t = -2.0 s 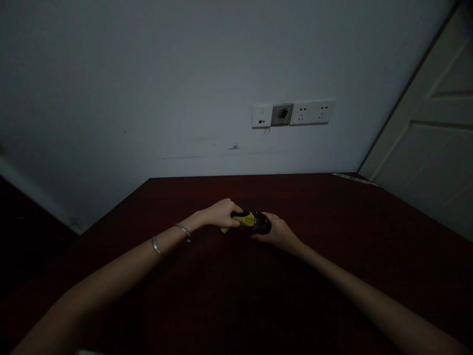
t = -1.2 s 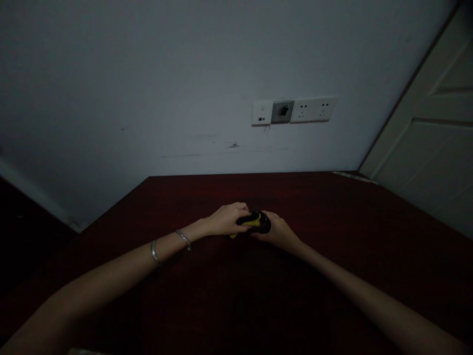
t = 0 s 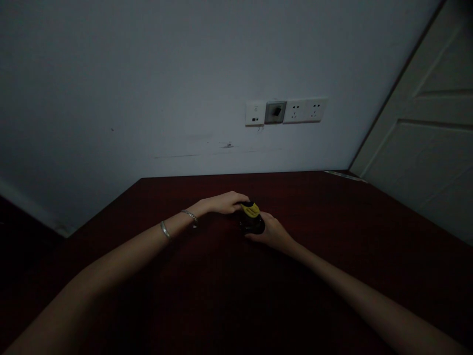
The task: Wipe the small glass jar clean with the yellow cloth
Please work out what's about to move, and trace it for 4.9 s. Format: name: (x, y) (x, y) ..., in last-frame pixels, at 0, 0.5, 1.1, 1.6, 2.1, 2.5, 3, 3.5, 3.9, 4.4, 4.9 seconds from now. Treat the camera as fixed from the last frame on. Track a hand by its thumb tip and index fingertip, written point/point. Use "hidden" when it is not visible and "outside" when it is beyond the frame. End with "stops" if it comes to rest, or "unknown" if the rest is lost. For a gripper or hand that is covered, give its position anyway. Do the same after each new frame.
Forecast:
yellow cloth with black trim: (250, 209) (243, 214) (256, 223) (254, 222) (247, 222) (241, 222) (247, 203) (242, 216) (239, 225) (235, 227) (238, 184)
left hand: (244, 208)/(251, 209) (234, 216)/(242, 218) (253, 228)/(258, 224) (245, 219)/(259, 222) (236, 222)/(253, 231) (231, 221)/(247, 230) (237, 203)/(250, 201) (232, 216)/(243, 218) (226, 226)/(236, 231) (227, 226)/(241, 231) (237, 183)/(243, 175)

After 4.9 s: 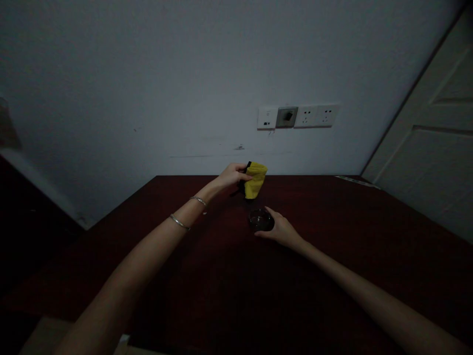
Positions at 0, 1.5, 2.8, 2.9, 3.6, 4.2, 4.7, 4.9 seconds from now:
yellow cloth with black trim: (253, 180) (268, 198) (268, 221) (268, 221) (258, 225) (274, 210) (261, 210) (259, 211)
left hand: (252, 180)/(258, 173) (258, 231)/(254, 199) (263, 233)/(258, 210) stops
right hand: (257, 234)/(263, 207) (276, 206)/(268, 195) (279, 235)/(269, 218) (280, 235)/(269, 219) (278, 230)/(252, 224) (293, 216)/(268, 208) (275, 215)/(255, 206) (273, 215)/(254, 208)

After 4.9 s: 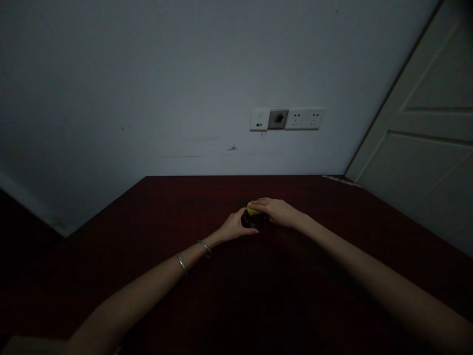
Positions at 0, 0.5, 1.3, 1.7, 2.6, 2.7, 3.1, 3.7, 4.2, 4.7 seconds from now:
yellow cloth with black trim: (253, 210) (263, 215) (249, 209) (245, 215) (274, 217) (272, 210) (252, 208) (261, 215) (272, 215) (284, 208)
right hand: (267, 214)/(248, 207) (280, 228)/(259, 211) (260, 218)/(247, 208) (257, 226)/(242, 216) (286, 220)/(269, 217) (288, 215)/(266, 208) (262, 212)/(246, 208) (278, 233)/(256, 214) (280, 226)/(262, 206) (287, 211)/(276, 200)

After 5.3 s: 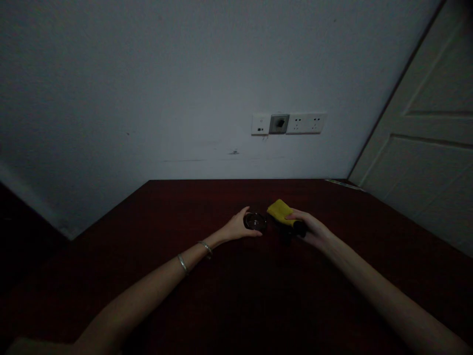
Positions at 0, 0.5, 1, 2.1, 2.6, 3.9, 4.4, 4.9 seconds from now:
yellow cloth with black trim: (284, 215) (287, 209) (273, 192) (257, 195) (260, 193) (270, 186) (265, 187) (267, 194)
small glass jar: (255, 222) (254, 218) (257, 205) (252, 206) (254, 206) (252, 199) (252, 197) (246, 195)
left hand: (261, 237)/(251, 207) (261, 230)/(253, 211) (260, 208)/(254, 201) (260, 210)/(250, 197) (265, 211)/(251, 194) (256, 206)/(247, 191) (259, 203)/(248, 189) (254, 198)/(242, 189)
right hand: (286, 218)/(279, 211) (288, 214)/(282, 204) (276, 199)/(268, 181) (272, 205)/(253, 191) (277, 202)/(255, 189) (285, 196)/(263, 174) (280, 199)/(259, 178) (284, 203)/(258, 182)

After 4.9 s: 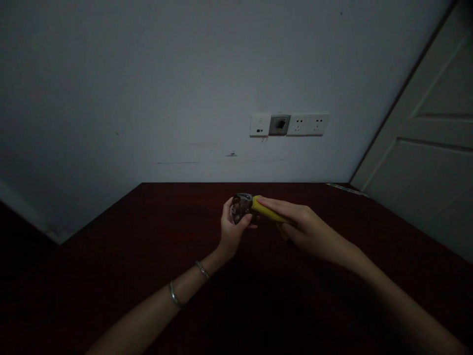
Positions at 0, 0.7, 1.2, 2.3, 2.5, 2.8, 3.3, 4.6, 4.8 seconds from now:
yellow cloth with black trim: (267, 210) (261, 203) (263, 200) (274, 205) (271, 207) (272, 206) (280, 200) (275, 206) (280, 209)
small glass jar: (243, 208) (243, 206) (249, 213) (253, 210) (255, 213) (258, 212) (264, 209) (253, 214) (251, 214)
left hand: (251, 213)/(238, 199) (253, 213)/(240, 199) (261, 222)/(247, 203) (253, 214)/(250, 205) (256, 216)/(253, 206) (260, 212)/(255, 207) (270, 228)/(259, 201) (264, 231)/(249, 206) (263, 232)/(248, 206)
right hand: (287, 221)/(257, 197) (285, 219)/(250, 204) (279, 219)/(249, 204) (284, 212)/(265, 188) (269, 225)/(258, 191) (257, 235)/(262, 185) (262, 223)/(271, 179) (279, 215)/(261, 192) (286, 216)/(264, 198)

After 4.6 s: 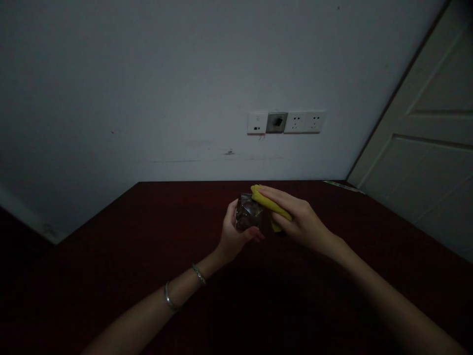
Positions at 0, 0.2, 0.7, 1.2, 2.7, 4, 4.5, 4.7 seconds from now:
yellow cloth with black trim: (271, 204) (276, 207) (271, 199) (269, 213) (260, 209) (270, 194) (275, 203) (274, 198)
small glass jar: (249, 212) (247, 212) (254, 220) (247, 216) (243, 213) (246, 212) stops
left hand: (259, 229)/(245, 204) (259, 229)/(245, 204) (269, 239)/(249, 204) (264, 232)/(245, 203) (262, 226)/(245, 206) (254, 224)/(246, 206) (255, 224)/(250, 207) (256, 227)/(251, 208)
right hand: (274, 213)/(256, 190) (282, 213)/(259, 195) (282, 211)/(260, 193) (285, 221)/(256, 213) (277, 221)/(248, 209) (278, 203)/(261, 188) (272, 217)/(259, 204) (274, 210)/(261, 197)

